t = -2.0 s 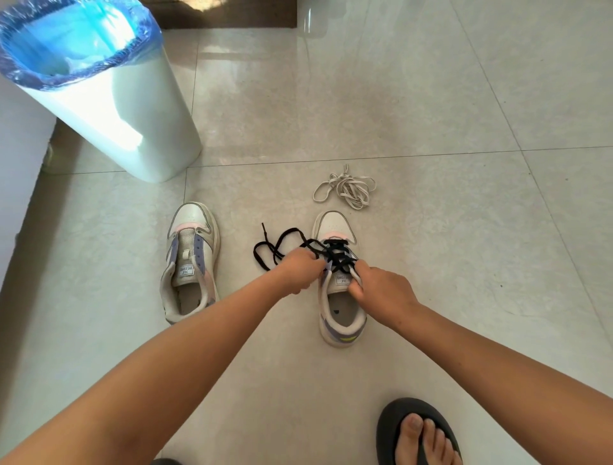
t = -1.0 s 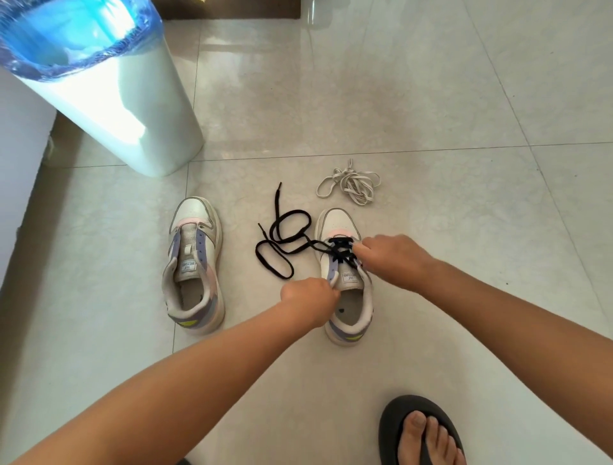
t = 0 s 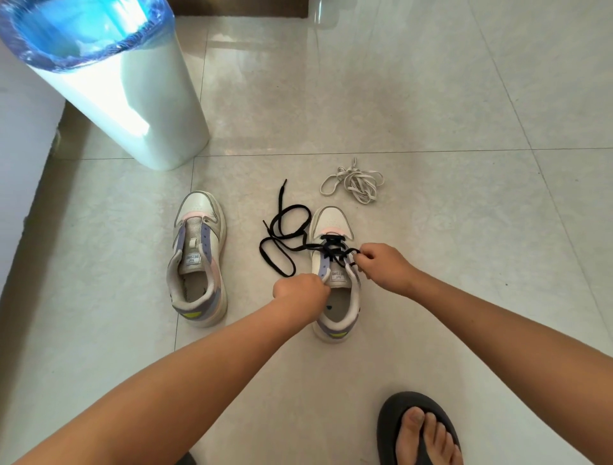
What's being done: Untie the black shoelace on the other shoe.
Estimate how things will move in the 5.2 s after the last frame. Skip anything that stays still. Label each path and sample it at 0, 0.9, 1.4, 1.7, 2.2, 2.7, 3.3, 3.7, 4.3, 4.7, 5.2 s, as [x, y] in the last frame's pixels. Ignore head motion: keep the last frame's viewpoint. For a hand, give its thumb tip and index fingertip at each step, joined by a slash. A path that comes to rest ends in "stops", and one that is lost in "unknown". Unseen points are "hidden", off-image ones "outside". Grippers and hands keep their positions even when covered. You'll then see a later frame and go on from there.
white and purple sneaker: [334, 275] [326, 275] [325, 277] [324, 280] [325, 280] [304, 283] [309, 279] [319, 279] [323, 278] [343, 278] [341, 281]
black shoelace: [306, 245] [304, 246] [303, 248] [304, 250] [318, 249] [322, 260] [315, 255] [315, 255] [323, 256] [301, 243] [287, 242]
left hand: [305, 298]/[314, 294] [293, 299]/[303, 294] [293, 301]/[301, 295] [293, 298]/[299, 298] [291, 300]/[301, 294] [272, 297]/[276, 292] [302, 263]/[290, 259] [293, 267]/[291, 253] [308, 275]/[312, 268] [242, 194]/[245, 212] [219, 217]/[216, 177]
right hand: [356, 254]/[364, 267] [345, 241]/[353, 240] [358, 239]/[360, 237] [356, 257]/[352, 257] [370, 229]/[392, 226] [504, 202]/[499, 202] [318, 270]/[324, 243] [345, 275]/[339, 261] [349, 277]/[353, 270] [358, 274]/[345, 259] [357, 273]/[347, 260]

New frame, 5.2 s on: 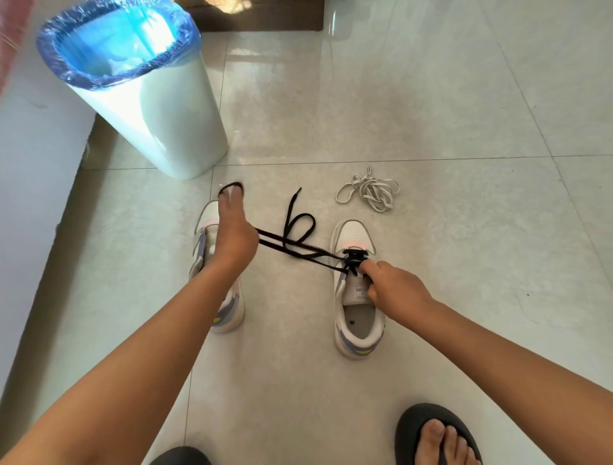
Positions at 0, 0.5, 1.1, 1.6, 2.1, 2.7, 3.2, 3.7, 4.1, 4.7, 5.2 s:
white and purple sneaker: [357, 289] [364, 287] [343, 294] [345, 288] [341, 288] [352, 288] stops
black shoelace: [305, 249] [325, 256] [350, 263] [355, 262] [349, 260] [343, 257] [347, 258] [343, 258] [338, 261] stops
left hand: [238, 225]/[236, 186] [354, 288]/[343, 282] [324, 289]/[320, 287] [329, 283]/[323, 282] [319, 290]/[319, 287] [350, 280]/[328, 299] [336, 254]/[330, 259] [336, 261]/[333, 278] [321, 263]/[319, 275] [299, 254]/[302, 268] [297, 252]/[302, 265]
right hand: [374, 281]/[363, 268] [369, 274]/[368, 273] [446, 215]/[445, 226] [463, 190]/[467, 183] [442, 184]/[459, 155] [364, 282]/[364, 266] [370, 277]/[365, 268] [380, 282]/[363, 262] [381, 283]/[358, 263] [355, 273]/[351, 258] [354, 234]/[353, 242]

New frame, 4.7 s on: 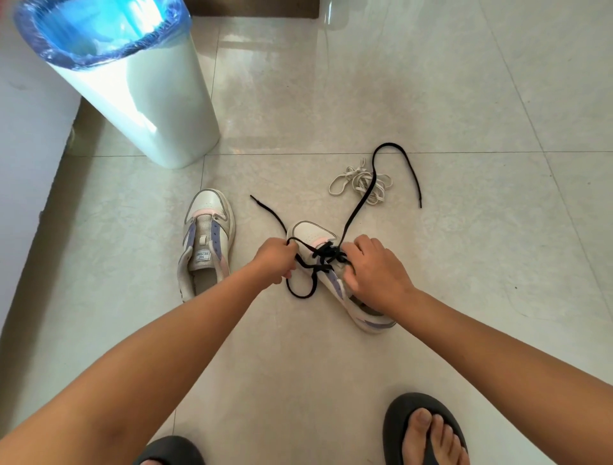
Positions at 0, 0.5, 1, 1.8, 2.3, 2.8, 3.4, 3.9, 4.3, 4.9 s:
white and purple sneaker: [341, 276] [342, 277] [343, 276] [355, 276] [361, 274] [365, 272] [343, 276] [329, 273] [329, 267] [332, 264]
black shoelace: [329, 252] [327, 250] [331, 250] [346, 252] [348, 249] [346, 243] [349, 244] [347, 246] [347, 244] [349, 240]
left hand: [291, 245]/[293, 259] [289, 243]/[294, 256] [299, 238]/[303, 243] [328, 267]/[327, 260] [330, 274]/[319, 267] [250, 274]/[253, 270] [331, 265]/[329, 251] [313, 255]/[312, 245] [333, 291]/[320, 287] [336, 265]/[325, 263]
right hand: [346, 265]/[343, 249] [346, 225]/[345, 233] [354, 276]/[361, 252] [380, 275]/[383, 265] [385, 273]/[389, 261] [388, 272]/[395, 263] [357, 251]/[360, 257] [351, 253]/[360, 268] [345, 265]/[351, 264] [353, 256]/[351, 269]

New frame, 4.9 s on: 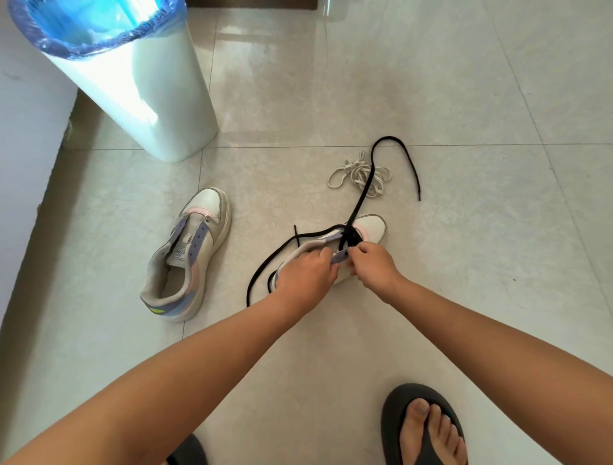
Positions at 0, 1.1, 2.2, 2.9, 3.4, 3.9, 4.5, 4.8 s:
white and purple sneaker: [330, 256] [324, 249] [327, 249] [327, 250] [327, 249] [324, 243] [323, 243] [326, 264]
black shoelace: [348, 233] [339, 227] [346, 232] [347, 234] [344, 234] [342, 228] [343, 232] [324, 233]
left hand: [334, 257]/[323, 256] [319, 243]/[313, 233] [321, 246]/[314, 240] [323, 245]/[316, 238] [321, 248]/[313, 244] [320, 241]/[312, 231] [320, 240]/[312, 231] [323, 259]/[318, 253]
right hand: [352, 249]/[350, 261] [362, 254]/[347, 253] [348, 255]/[345, 254] [357, 287]/[356, 289] [338, 248]/[340, 251] [342, 245]/[344, 243] [379, 297]/[380, 298] [337, 245]/[352, 255]

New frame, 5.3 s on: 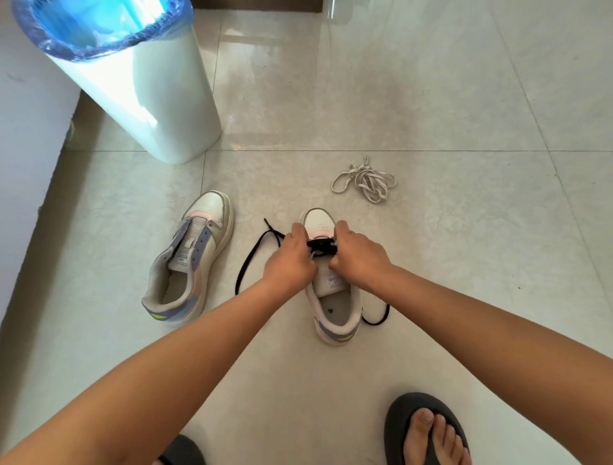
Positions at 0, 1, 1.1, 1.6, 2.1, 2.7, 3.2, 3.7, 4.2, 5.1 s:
white and purple sneaker: [329, 275] [327, 274] [326, 274] [328, 273] [328, 274] [326, 275] [326, 274] [328, 276] [331, 274] [349, 275]
black shoelace: [323, 246] [325, 246] [324, 246] [326, 245] [325, 242] [322, 240] [322, 238] [322, 239] [305, 236] [316, 235]
left hand: [311, 256]/[303, 239] [311, 244]/[304, 252] [313, 245]/[301, 257] [317, 238]/[310, 250] [307, 233]/[302, 232] [308, 239]/[307, 257] [304, 240]/[303, 252] [315, 240]/[313, 258] [293, 226]/[284, 248] [315, 221]/[301, 251]
right hand: [336, 254]/[341, 235] [336, 247]/[342, 258] [342, 239]/[348, 247] [329, 243]/[338, 247] [330, 243]/[336, 243] [332, 245]/[340, 244] [334, 246]/[340, 242] [334, 249]/[342, 243] [341, 249]/[348, 244] [361, 251]/[369, 246]

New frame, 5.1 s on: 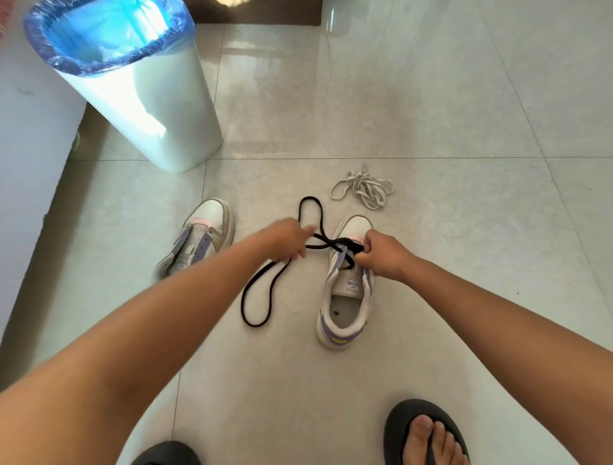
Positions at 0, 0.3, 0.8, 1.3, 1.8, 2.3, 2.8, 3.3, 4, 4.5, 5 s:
white and purple sneaker: [347, 281] [348, 286] [349, 287] [349, 286] [339, 286] [331, 283] stops
black shoelace: [314, 242] [312, 232] [313, 232] [304, 235] [300, 244] [297, 243] [299, 243] [307, 243] [319, 246] [319, 246] [327, 248]
left hand: [313, 228]/[299, 257] [326, 241]/[327, 252] [335, 247]/[332, 260] [343, 264]/[319, 277] [311, 297]/[323, 260] [306, 295]/[308, 277] [301, 289]/[303, 279] [299, 294]/[302, 279] stops
right hand: [358, 257]/[366, 252] [357, 261]/[363, 255] [356, 259]/[364, 258] [361, 251]/[364, 253] [357, 250]/[351, 252] [344, 248]/[346, 257] [342, 244]/[347, 256] [348, 247]/[353, 264] [402, 210]/[394, 225] [350, 252]/[352, 263] [424, 204]/[419, 211]

